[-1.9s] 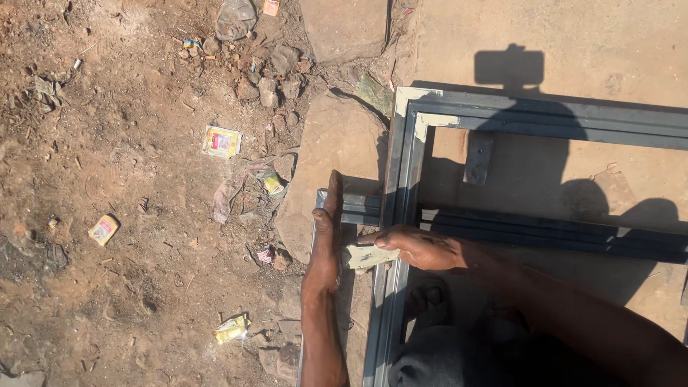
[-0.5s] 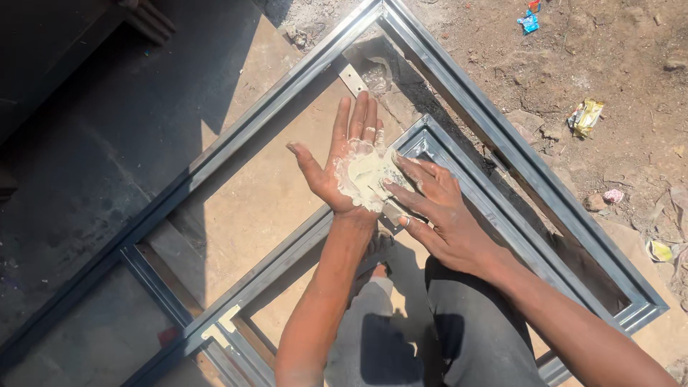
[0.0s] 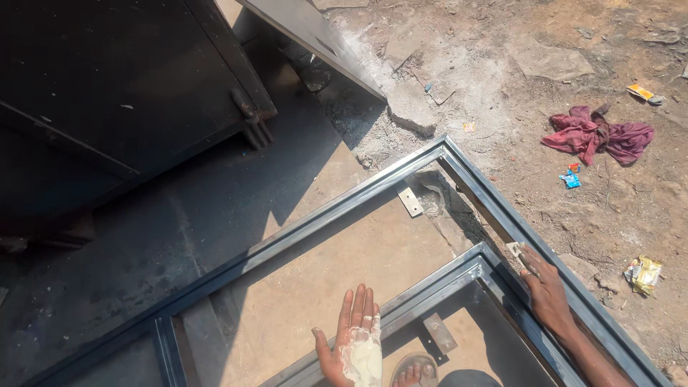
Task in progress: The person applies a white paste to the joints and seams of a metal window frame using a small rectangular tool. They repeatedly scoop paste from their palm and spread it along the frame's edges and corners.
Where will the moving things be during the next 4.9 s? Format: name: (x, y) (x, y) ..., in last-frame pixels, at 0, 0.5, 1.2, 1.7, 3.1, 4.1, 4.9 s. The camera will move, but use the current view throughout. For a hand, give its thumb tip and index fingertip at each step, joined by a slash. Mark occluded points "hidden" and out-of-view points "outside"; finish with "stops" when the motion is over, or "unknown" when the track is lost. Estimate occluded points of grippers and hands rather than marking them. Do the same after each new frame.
small rectangular putty scraper: (519, 257) (494, 246) (489, 241) (416, 343) (500, 249) (488, 239) (477, 246)
left hand: (309, 325)/(350, 285) (323, 319)/(361, 285) (323, 319)/(360, 283) (330, 300)/(361, 258) (318, 320)/(349, 278) (311, 326)/(344, 283) (309, 321)/(343, 280)
right hand: (521, 271)/(518, 249) (494, 272)/(489, 250) (481, 268)/(474, 247) (433, 345)/(409, 329) (493, 269)/(486, 247) (488, 267)/(482, 246) (480, 272)/(472, 249)

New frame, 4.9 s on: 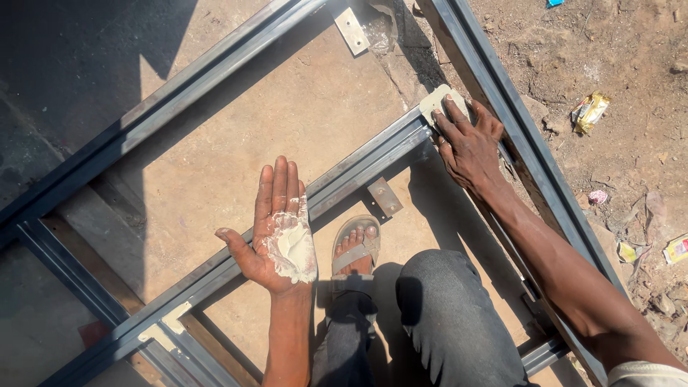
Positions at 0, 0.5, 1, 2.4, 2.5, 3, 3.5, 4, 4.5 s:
small rectangular putty scraper: (445, 106) (472, 120) (490, 149) (459, 69) (455, 70) (401, 185) (462, 110) (443, 168) (407, 244)
left hand: (218, 235)/(265, 170) (218, 236)/(265, 171) (213, 203)/(256, 134) (251, 161)/(299, 99) (249, 165)/(293, 105) (236, 155)/(268, 109) (238, 165)/(272, 115) (323, 172)/(364, 114) (408, 143)/(398, 102)
right hand: (443, 140)/(438, 111) (460, 150)/(456, 120) (482, 162)/(476, 144) (468, 61)/(475, 75) (463, 62)/(470, 75) (418, 197)/(406, 170) (467, 123)/(472, 110) (475, 161)/(455, 171) (452, 221)/(411, 225)

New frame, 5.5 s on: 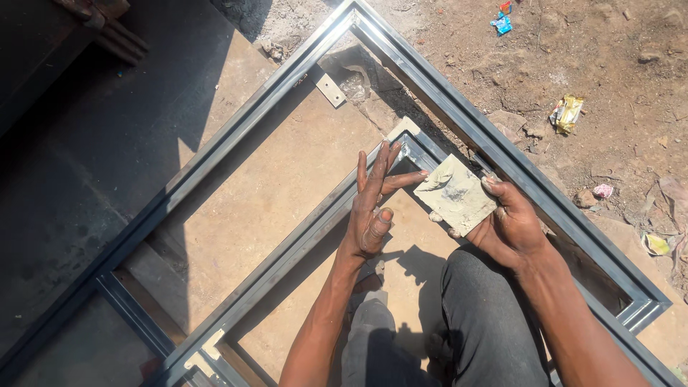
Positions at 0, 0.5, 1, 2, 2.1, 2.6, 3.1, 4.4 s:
small rectangular putty scraper: (456, 195) (364, 281) (397, 215) (395, 160) (398, 161) (398, 160) (399, 164) (403, 156)
left hand: (388, 217)/(387, 145) (225, 263)/(268, 168) (212, 216)/(252, 153) (255, 175)/(300, 159) (254, 176)/(298, 160) unknown
right hand: (492, 182)/(453, 176) (372, 304)/(345, 266) (403, 218)/(392, 202) (373, 162)/(400, 155) (371, 162)/(400, 155) (368, 167)/(397, 160) (374, 166)/(404, 159) (374, 166)/(405, 156)

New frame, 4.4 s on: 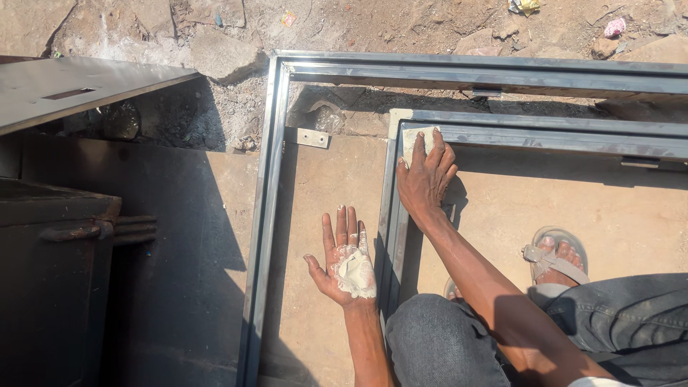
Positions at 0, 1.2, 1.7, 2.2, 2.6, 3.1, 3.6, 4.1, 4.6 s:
small rectangular putty scraper: (419, 144) (452, 133) (422, 171) (421, 115) (420, 118) (427, 223) (445, 189) (442, 125) (461, 129)
left hand: (304, 259)/(326, 216) (288, 279)/(305, 226) (305, 258)/(328, 204) (281, 269)/(303, 205) (289, 272)/(306, 217) (297, 253)/(309, 207) (305, 262)/(320, 219) stops
right hand: (401, 170)/(421, 142) (463, 131)/(464, 131) (430, 184)/(430, 176) (426, 114)/(438, 116) (419, 116)/(438, 114) (434, 230)/(425, 213) (449, 196)/(445, 182) (456, 148)/(440, 132) (473, 158)/(454, 141)

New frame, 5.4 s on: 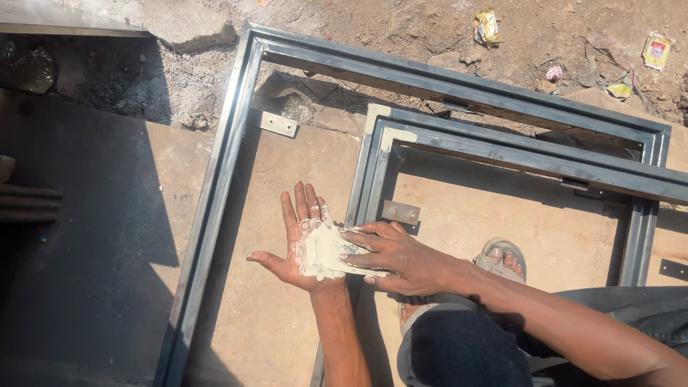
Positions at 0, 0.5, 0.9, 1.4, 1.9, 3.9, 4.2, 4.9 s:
small rectangular putty scraper: (356, 254) (411, 121) (452, 134) (336, 219) (276, 358) hidden outside outside
left hand: (247, 256)/(285, 188) (242, 261)/(272, 198) (250, 245)/(279, 189) (252, 196)/(263, 153) outside outside outside outside
right hand: (377, 274)/(352, 252) (427, 147)/(406, 129) (453, 163)/(434, 140) (341, 201)/(321, 220) (308, 361)/(244, 357) unknown

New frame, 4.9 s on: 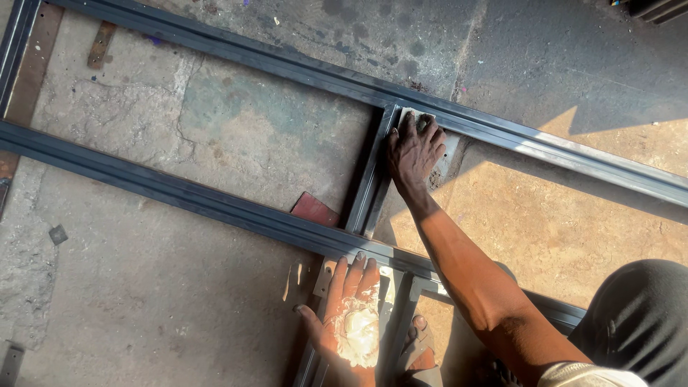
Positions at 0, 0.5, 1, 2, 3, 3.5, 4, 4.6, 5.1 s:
small rectangular putty scraper: (416, 125) (419, 120) (421, 138) (420, 121) (413, 120) (408, 120) (429, 100) (369, 256) (427, 128)
left hand: (296, 307)/(347, 260) (293, 307)/(342, 260) (296, 306)/(344, 259) (290, 310)/(339, 264) (247, 308)/(272, 244) (265, 287)/(293, 227) (243, 296)/(285, 216) (278, 267)/(296, 218) (254, 296)/(271, 238)
right hand: (394, 134)/(411, 114) (397, 135)/(416, 114) (392, 148)/(412, 124) (397, 135)/(419, 112) (466, 110)/(477, 115) (417, 129)/(423, 121) (436, 100)/(427, 106) (398, 247)/(384, 229) (429, 146)/(428, 125)

